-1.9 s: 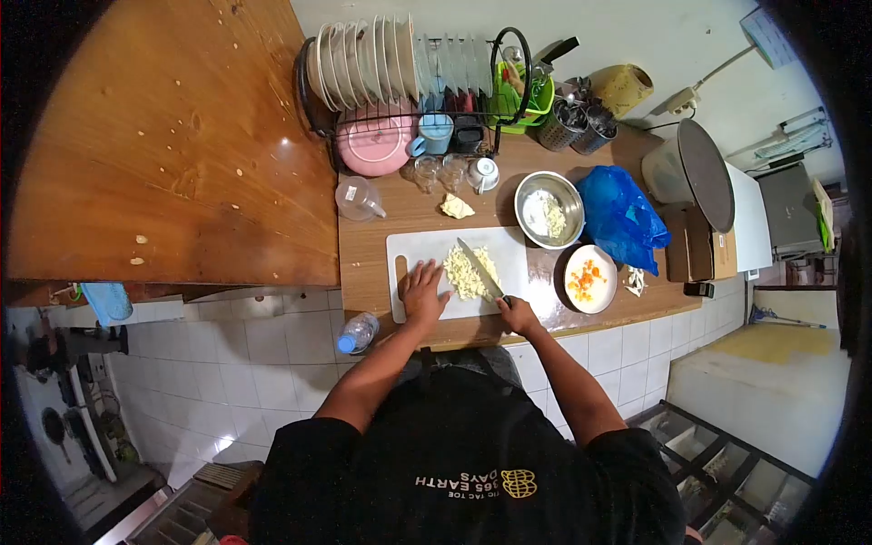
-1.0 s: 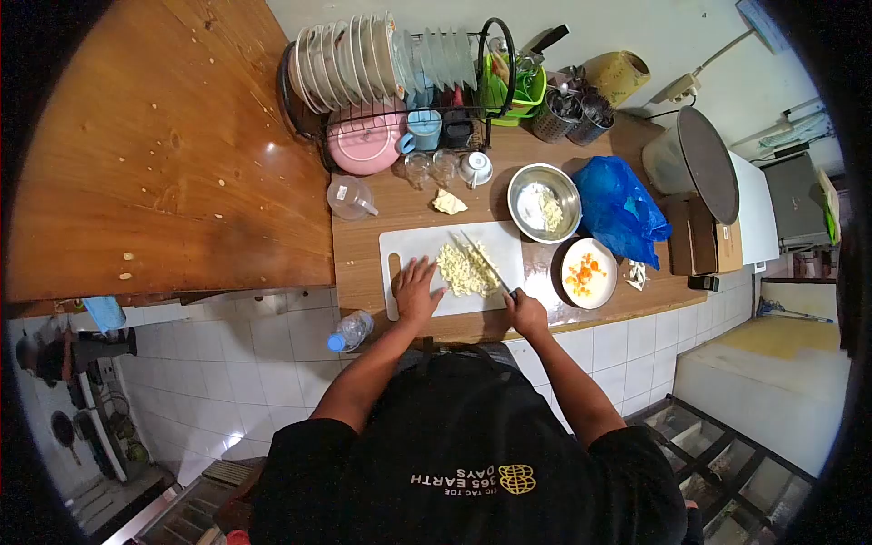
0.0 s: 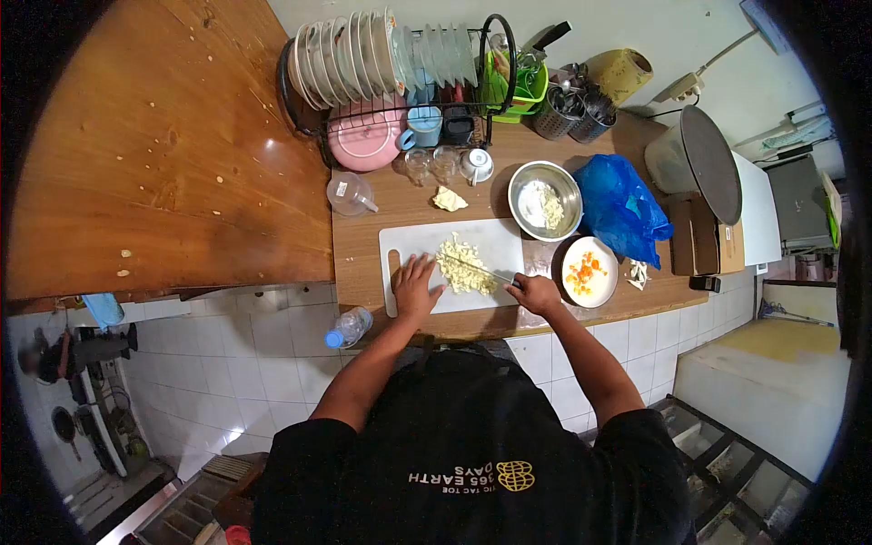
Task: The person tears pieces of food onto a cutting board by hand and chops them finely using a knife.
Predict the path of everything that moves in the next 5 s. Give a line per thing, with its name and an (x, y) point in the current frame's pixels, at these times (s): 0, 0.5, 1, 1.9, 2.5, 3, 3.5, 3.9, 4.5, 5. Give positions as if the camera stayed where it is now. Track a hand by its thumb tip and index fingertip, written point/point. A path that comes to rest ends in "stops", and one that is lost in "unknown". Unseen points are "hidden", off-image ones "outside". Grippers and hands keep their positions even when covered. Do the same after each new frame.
kitchen knife with black handle: (485, 271) (481, 287) (480, 282) (472, 286) (474, 283) (467, 289) (467, 286) (464, 289) (471, 272) (482, 273)
right hand: (506, 284)/(519, 281) (503, 299)/(514, 296) (500, 299)/(508, 299) (493, 302)/(505, 301) (498, 298)/(508, 298) (492, 306)/(504, 304) (493, 305)/(506, 304) (490, 307)/(503, 307) (490, 293)/(505, 299) (495, 297)/(502, 303)

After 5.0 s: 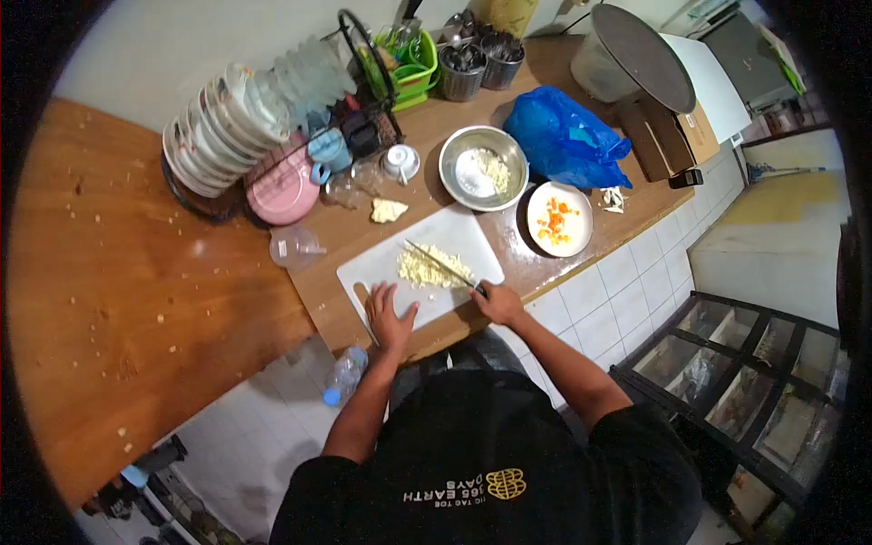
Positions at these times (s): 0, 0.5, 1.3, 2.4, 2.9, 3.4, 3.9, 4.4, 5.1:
left hand: (416, 301)/(395, 282) (417, 299)/(396, 277) (426, 291)/(399, 264) (423, 288)/(396, 262) stops
right hand: (471, 288)/(482, 288) (457, 305)/(465, 308) (450, 302)/(460, 304) (469, 279)/(479, 280) (466, 278)/(478, 278) (477, 269)/(490, 268) (468, 274)/(484, 275) (478, 275)/(493, 280) (475, 278)/(488, 283)

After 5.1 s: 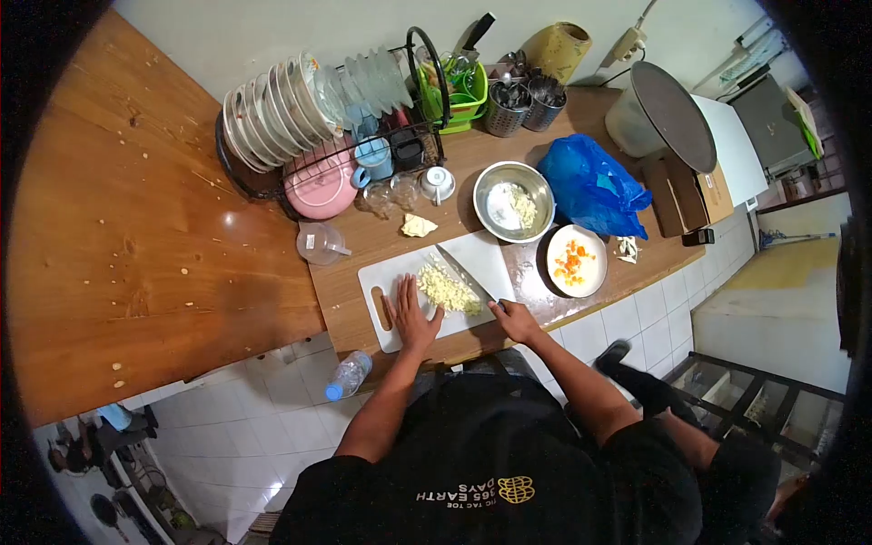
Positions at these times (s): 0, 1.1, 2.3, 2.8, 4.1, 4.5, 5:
kitchen knife with black handle: (470, 279) (471, 307) (461, 267) (457, 276) (440, 282) (436, 280) (446, 290)
left hand: (440, 303)/(414, 274) (452, 288)/(448, 282) (446, 313)/(414, 297) (442, 298)/(409, 280) (441, 305)/(407, 303) (440, 307)/(401, 306) (443, 310)/(407, 301)
right hand: (491, 303)/(501, 311) (487, 308)/(505, 328) (482, 280)/(495, 279) (483, 287)/(493, 283) (470, 284)/(480, 280) (462, 283)/(472, 276) (480, 290)/(489, 283)

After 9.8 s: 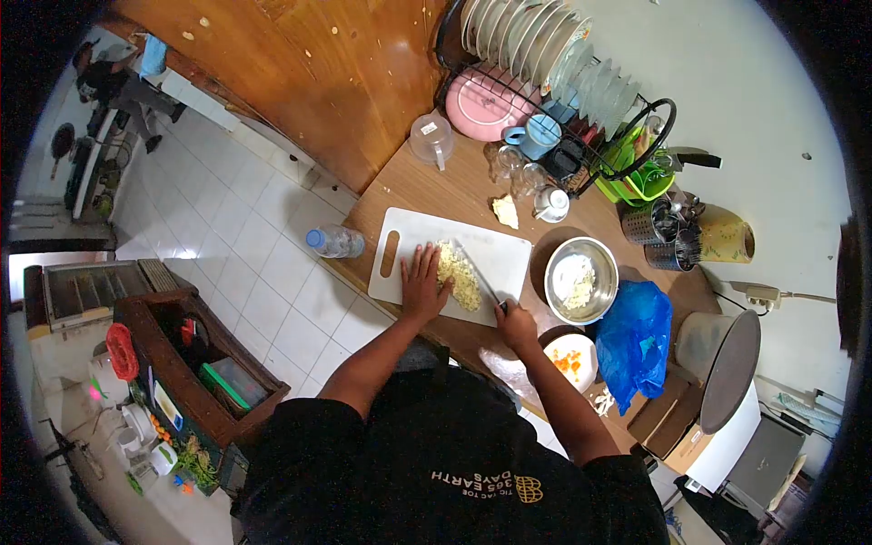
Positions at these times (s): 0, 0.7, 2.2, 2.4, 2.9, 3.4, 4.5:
kitchen knife with black handle: (481, 278) (485, 283) (491, 269) (485, 275) (498, 275) (492, 286) (495, 270)
left hand: (452, 274)/(437, 244) (480, 275)/(457, 232) (454, 249)/(449, 224) (457, 259)/(448, 229) (451, 278)/(441, 245) (470, 258)/(454, 222) (461, 268)/(458, 234)
right hand: (494, 303)/(505, 306) (493, 304)/(485, 316) (503, 297)/(513, 298) (499, 299)/(509, 299) (501, 309)/(509, 307) (497, 321)/(503, 318) (508, 309)/(514, 299)

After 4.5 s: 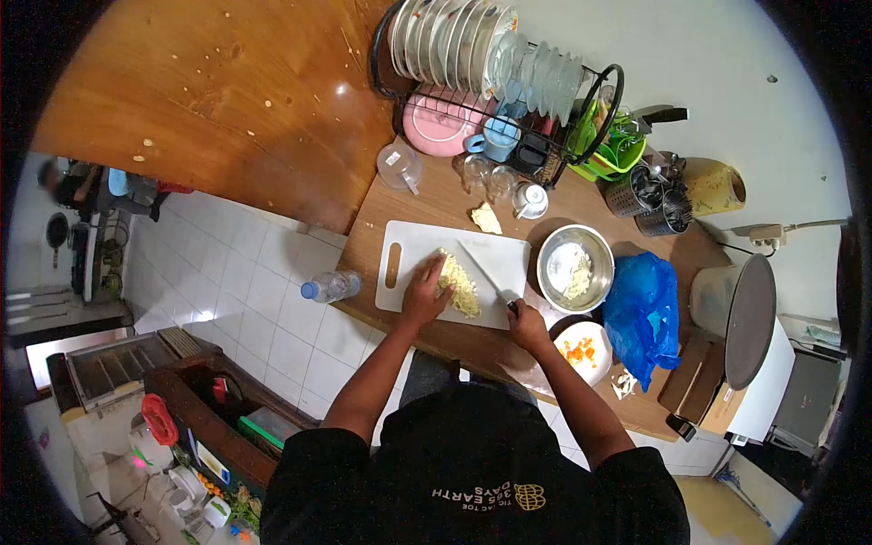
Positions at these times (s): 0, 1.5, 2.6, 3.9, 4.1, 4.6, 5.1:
kitchen knife with black handle: (489, 278) (495, 282) (469, 298) (471, 294) (464, 297) (465, 292) (457, 294)
left hand: (453, 285)/(442, 253) (446, 298)/(437, 273) (471, 316)/(441, 261) (464, 314)/(432, 263) (461, 310)/(432, 266) (461, 309)/(433, 265) (448, 297)/(439, 279)
right hand: (509, 313)/(513, 302) (505, 317)/(511, 311) (484, 329)/(495, 330) (485, 321)/(496, 323) (480, 321)/(492, 325) (481, 314)/(487, 321) (474, 318)/(485, 324)

